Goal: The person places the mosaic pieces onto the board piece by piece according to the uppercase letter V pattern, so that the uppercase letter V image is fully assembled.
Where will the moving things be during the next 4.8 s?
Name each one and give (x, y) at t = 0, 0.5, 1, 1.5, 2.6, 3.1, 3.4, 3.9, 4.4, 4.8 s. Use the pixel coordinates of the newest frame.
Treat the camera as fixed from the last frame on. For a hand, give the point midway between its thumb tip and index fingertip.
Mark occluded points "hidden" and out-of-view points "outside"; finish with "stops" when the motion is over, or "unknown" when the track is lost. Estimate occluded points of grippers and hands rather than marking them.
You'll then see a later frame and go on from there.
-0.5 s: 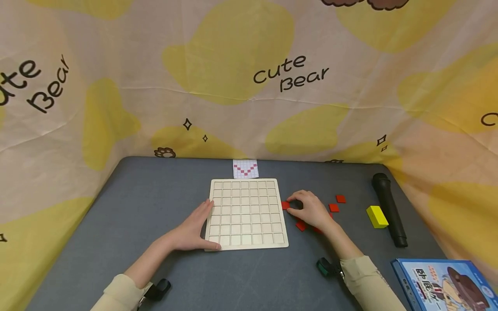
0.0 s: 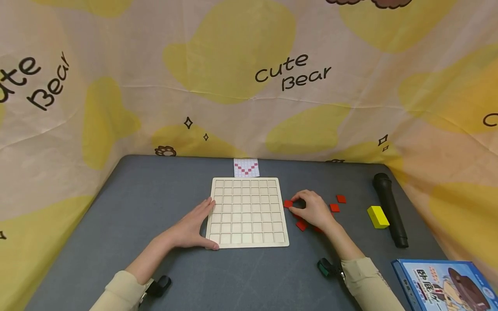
red square mosaic tile: (288, 204) (268, 213) (249, 226) stops
red square mosaic tile: (298, 214) (298, 214) (298, 214) (298, 214) (298, 213) (299, 210) (299, 210) (280, 209) (254, 214) (240, 216)
right hand: (288, 206) (268, 216) (250, 228) (247, 229) (292, 215) (297, 212) (298, 212) (278, 211) (253, 215) (238, 217)

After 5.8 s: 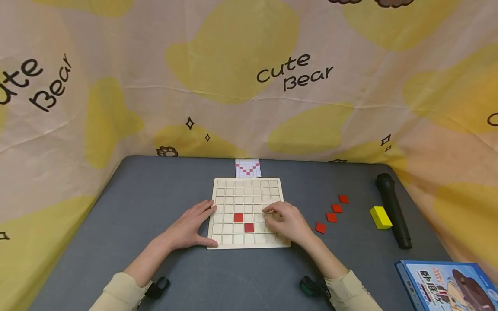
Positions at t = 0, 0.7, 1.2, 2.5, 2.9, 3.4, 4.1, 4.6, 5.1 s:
red square mosaic tile: (304, 226) (304, 226) (304, 222) (265, 210) (247, 209) (231, 208) stops
right hand: (261, 216) (300, 226) (301, 223) (262, 211) (244, 209) (228, 207) (227, 208) (244, 208) (287, 211)

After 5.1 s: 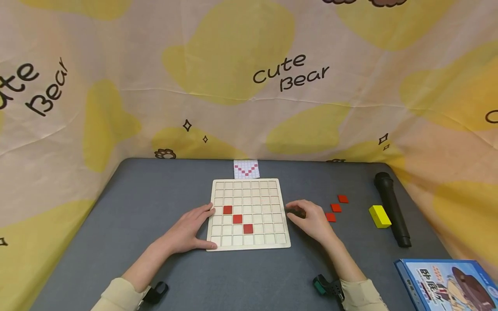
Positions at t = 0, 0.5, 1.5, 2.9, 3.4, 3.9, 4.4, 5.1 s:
red square mosaic tile: (331, 218) (329, 217) (314, 212) (238, 206) (222, 202) (218, 202) stops
right hand: (285, 212) (326, 216) (311, 212) (235, 206) (218, 202) (215, 202) (220, 201) (260, 211)

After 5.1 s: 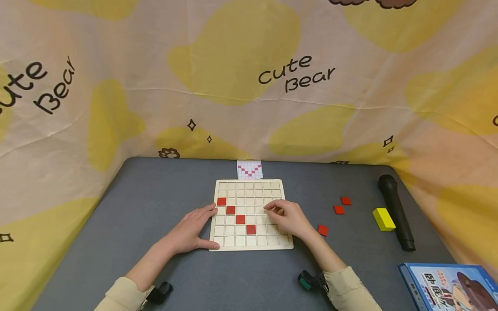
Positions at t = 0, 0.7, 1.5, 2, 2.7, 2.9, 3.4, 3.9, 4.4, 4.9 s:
red square mosaic tile: (323, 230) (323, 229) (322, 229) (321, 228) (301, 224) (295, 224) (296, 228) (294, 222) (268, 219) (261, 218)
right hand: (263, 212) (308, 225) (320, 230) (319, 230) (299, 225) (293, 225) (292, 228) (293, 225) (269, 222) (261, 220)

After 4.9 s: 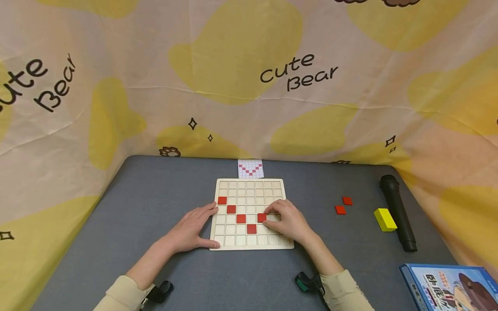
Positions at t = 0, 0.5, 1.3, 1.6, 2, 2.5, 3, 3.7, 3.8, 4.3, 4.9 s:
red square mosaic tile: (340, 210) (340, 210) (340, 210) (340, 210) (334, 210) (332, 211) (321, 210) (290, 207) (286, 208) (272, 209) (271, 208)
right hand: (262, 220) (263, 219) (315, 209) (335, 210) (333, 211) (331, 212) (320, 210) (288, 208) (284, 209) (270, 210) (269, 209)

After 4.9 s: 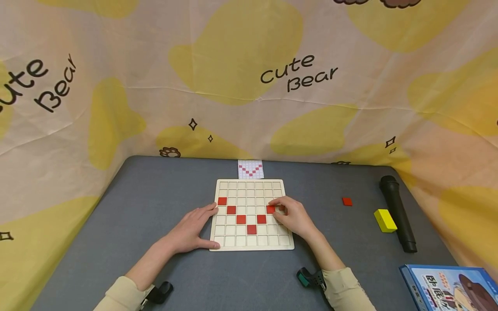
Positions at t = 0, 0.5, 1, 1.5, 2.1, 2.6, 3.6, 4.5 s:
red square mosaic tile: (347, 201) (347, 201) (347, 201) (347, 201) (346, 200) (339, 202) (328, 201) (290, 201)
right hand: (269, 209) (271, 208) (288, 203) (320, 198) (341, 200) (337, 201) (326, 200) (287, 201)

